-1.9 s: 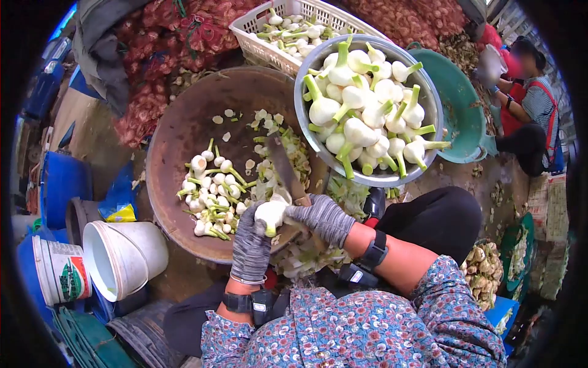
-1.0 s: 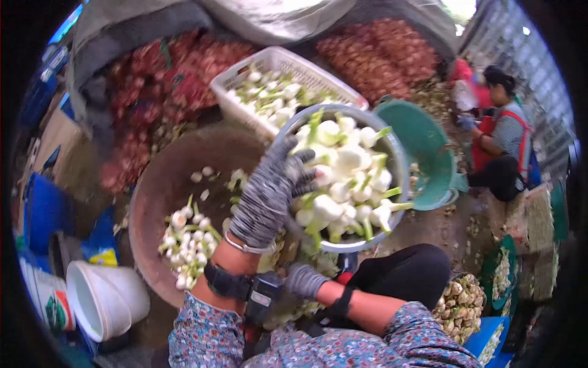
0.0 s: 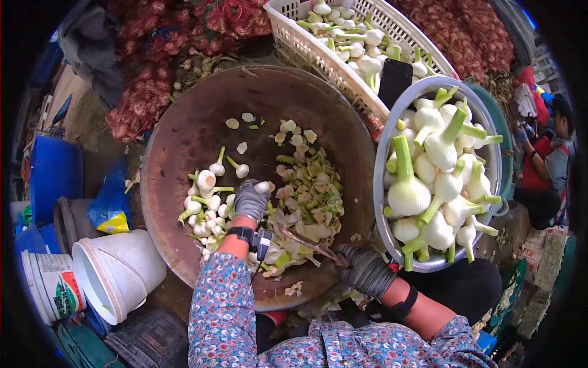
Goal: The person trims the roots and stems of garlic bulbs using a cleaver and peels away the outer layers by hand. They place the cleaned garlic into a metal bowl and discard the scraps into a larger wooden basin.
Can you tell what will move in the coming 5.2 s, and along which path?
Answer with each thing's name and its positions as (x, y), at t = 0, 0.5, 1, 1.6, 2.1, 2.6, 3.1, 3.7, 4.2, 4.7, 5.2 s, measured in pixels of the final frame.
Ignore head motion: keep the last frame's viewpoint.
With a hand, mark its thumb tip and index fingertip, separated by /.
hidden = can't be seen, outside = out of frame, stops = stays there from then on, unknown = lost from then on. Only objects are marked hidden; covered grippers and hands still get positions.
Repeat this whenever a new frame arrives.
cleaver with wooden handle: (306, 243) (290, 278) (279, 343) (296, 321) (310, 261) (288, 315) (296, 292) (333, 254) (313, 274) (280, 307) (285, 288)
white garlic bulb with green stem: (263, 188) (292, 257) (279, 315) (295, 316) (287, 333) (302, 322) (297, 294) (310, 346) (296, 317) (303, 318) (303, 310)
left hand: (268, 194)/(254, 181) (298, 275)/(287, 244) (294, 331)/(275, 309) (313, 332)/(305, 318) (311, 338)/(287, 323) (314, 327)/(309, 305) (297, 315)/(301, 304) (316, 357)/(307, 310) (305, 329)/(290, 300) (315, 322)/(304, 299) (309, 321)/(297, 296)
right hand: (333, 270)/(338, 253) (340, 298)/(341, 278) (333, 336)/(330, 328) (340, 310)/(336, 303) (332, 291)/(333, 274) (312, 344)/(310, 311) (337, 295)/(336, 284) (323, 305)/(322, 296) (321, 322)/(330, 301) (325, 320)/(331, 305) (323, 316)/(331, 300)

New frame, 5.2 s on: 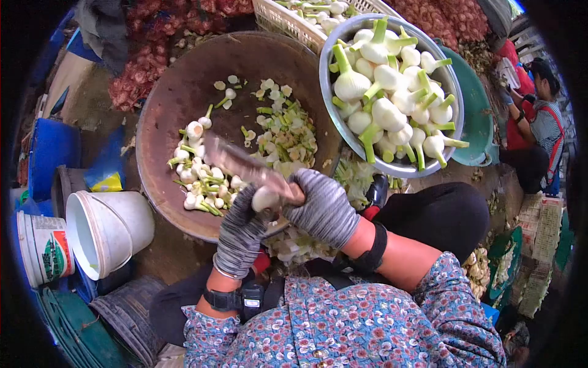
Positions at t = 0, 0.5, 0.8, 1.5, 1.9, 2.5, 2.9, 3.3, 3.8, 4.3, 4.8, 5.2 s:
cleaver with wooden handle: (246, 166) (268, 129) (233, 210) (238, 207) (274, 145) (267, 153) (251, 183) (274, 150) (290, 141) (287, 172) (286, 159) (300, 190)
white garlic bulb with green stem: (266, 199) (235, 208) (242, 209) (259, 212) (267, 213) (254, 216) (267, 218) (272, 220) (278, 218) (270, 216) (272, 207) (303, 93)
left hand: (271, 209)/(260, 186) (236, 218)/(245, 191) (270, 226)/(263, 204) (277, 227)/(278, 211) (277, 228)/(267, 200) (227, 192)/(259, 200) (283, 229)/(273, 204) (282, 238)/(271, 200) (290, 238)/(271, 193) (286, 234)/(265, 190) (272, 202)/(266, 184) (310, 91)/(300, 71)
right hand: (285, 202)/(292, 186) (300, 179)/(302, 162) (278, 221)/(276, 196) (286, 223)/(290, 205) (285, 201)/(293, 199) (278, 216)/(283, 206) (279, 221)/(288, 207) (281, 210)/(292, 205) (288, 200)/(293, 195) (288, 212)/(298, 202) (296, 207)/(303, 203) (303, 208)/(310, 201)

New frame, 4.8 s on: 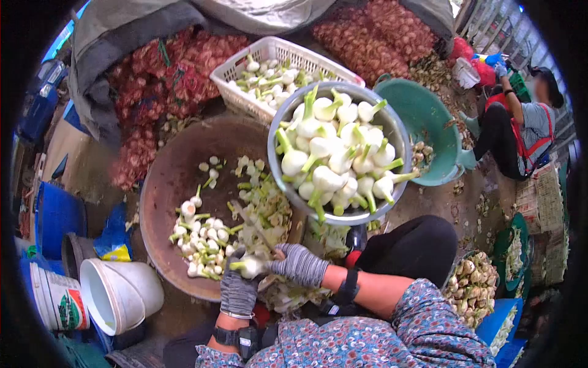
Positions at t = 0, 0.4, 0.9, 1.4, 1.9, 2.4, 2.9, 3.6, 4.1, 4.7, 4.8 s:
cleaver with wooden handle: (255, 230) (274, 252) (256, 245) (255, 229) (256, 227) (241, 237) (228, 205) (233, 272) (238, 287) (249, 234) (245, 232)
white garlic bulb with green stem: (250, 267) (245, 189) hidden hidden hidden hidden hidden hidden hidden hidden hidden
small garlic bulb with thin green stem: hidden hidden hidden hidden (219, 226) (223, 243) (234, 256) (230, 258) (244, 264) stops
left hand: (249, 264)/(244, 250) (248, 187)/(242, 171) (169, 174)/(178, 171) (216, 223)/(217, 220) (221, 224)/(223, 223) (226, 237)/(228, 232) (240, 260)/(239, 251) (246, 284)/(234, 263) (250, 289)/(245, 274) (253, 277)/(238, 257) (256, 277)/(238, 255)
right hand: (267, 265)/(276, 261) (277, 265)/(285, 259) (292, 259)/(291, 250) (276, 243)/(279, 233) (276, 241)/(278, 227) (265, 251)/(267, 240) (246, 248)/(255, 238) (268, 274)/(266, 262) (277, 277)/(273, 271) (277, 257)/(275, 244) (271, 261)/(270, 249)

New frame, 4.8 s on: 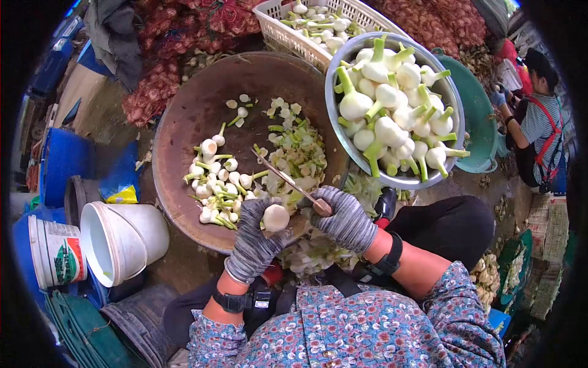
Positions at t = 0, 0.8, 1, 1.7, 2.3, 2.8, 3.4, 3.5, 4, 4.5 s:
cleaver with wooden handle: (285, 177) (297, 158) (259, 189) (282, 145) (307, 148) (275, 174) (257, 198) (273, 170) (286, 166) (262, 197)
small garlic bulb with thin green stem: (276, 218) (270, 216) (276, 221) (269, 213) (276, 206) (277, 206) (278, 219) (282, 213) (268, 209) (267, 215)
left hand: (291, 232)/(274, 204) (285, 227)/(269, 199) (290, 226)/(277, 201) (276, 225)/(263, 195) (287, 215)/(272, 189) (281, 215)/(272, 192) (289, 222)/(284, 203) (289, 220)/(280, 200) (270, 216)/(263, 195) (295, 217)/(286, 201)
right hand: (311, 216)/(311, 201) (310, 202)/(316, 191) (300, 221)/(304, 202) (304, 200)/(308, 183) (292, 208)/(295, 194) (304, 213)/(306, 194) (302, 215)/(306, 199) (303, 209)/(308, 196) (310, 201)/(310, 186) (307, 216)/(307, 193)

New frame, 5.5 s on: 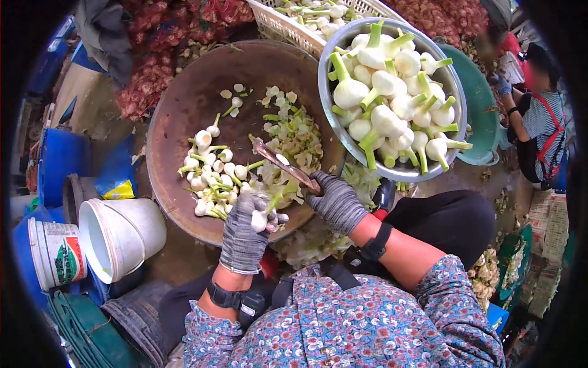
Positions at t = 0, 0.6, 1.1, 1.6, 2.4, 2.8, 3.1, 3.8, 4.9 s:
cleaver with wooden handle: (283, 165) (286, 172) (260, 164) (287, 169) (280, 158) (280, 169) (244, 204) (258, 250) (266, 166)
small garlic bulb with thin green stem: (260, 220) (262, 214) (332, 189) (406, 160) stops
large garlic bulb with thick green stem: (202, 139) (202, 139) (202, 139) (202, 139) (209, 142) (235, 163) (246, 176) (269, 220) (273, 223)
left hand: (254, 202)/(263, 210) (280, 188)/(291, 196) (404, 80)/(408, 84) (177, 143)/(182, 142) (216, 145)/(211, 139) (250, 169)/(242, 164) (234, 183)/(237, 163) (274, 236)/(263, 208) (292, 237)/(248, 194)
right hand: (304, 192)/(311, 182) (313, 202)/(316, 193) (304, 202)/(306, 193) (311, 194)/(316, 188) (301, 181)/(305, 173) (297, 192)/(303, 180) (295, 216)/(292, 200) (308, 236)/(304, 228) (275, 223)/(279, 207)

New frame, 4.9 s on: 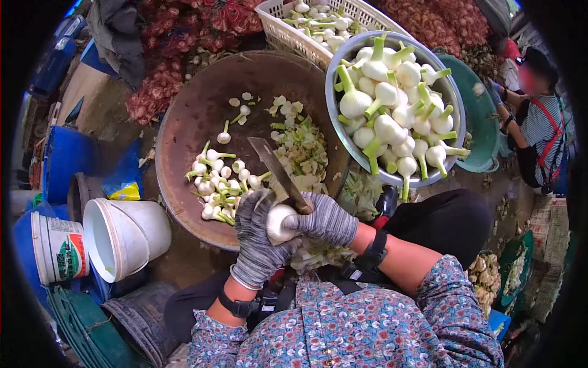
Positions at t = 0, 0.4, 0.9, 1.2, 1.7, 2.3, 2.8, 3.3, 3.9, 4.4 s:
cleaver with wooden handle: (277, 170) (256, 229) (288, 178) (294, 147) (265, 188) (302, 157) (252, 189) (309, 139) (269, 203) (276, 177)
large garlic bulb with thick green stem: (282, 224) (267, 216) (270, 233) (286, 230) (274, 214) (275, 215) (270, 217) (262, 213) (284, 209) (285, 216)
left hand: (300, 238)/(259, 195) (280, 231)/(272, 210) (276, 228)/(271, 213) (285, 235)/(274, 204) (282, 223)/(267, 200) (276, 224)/(265, 200) (282, 221)/(262, 198) (254, 225)/(257, 197) (283, 216)/(286, 196) (289, 229)/(290, 203)
right hand: (285, 223)/(288, 209) (291, 241)/(288, 212) (302, 210)/(311, 199) (290, 195)/(294, 200) (303, 211)/(303, 196) (304, 200)/(311, 186) (292, 218)/(295, 197) (320, 179)/(325, 169) (295, 222)/(292, 208) (294, 216)/(294, 215)

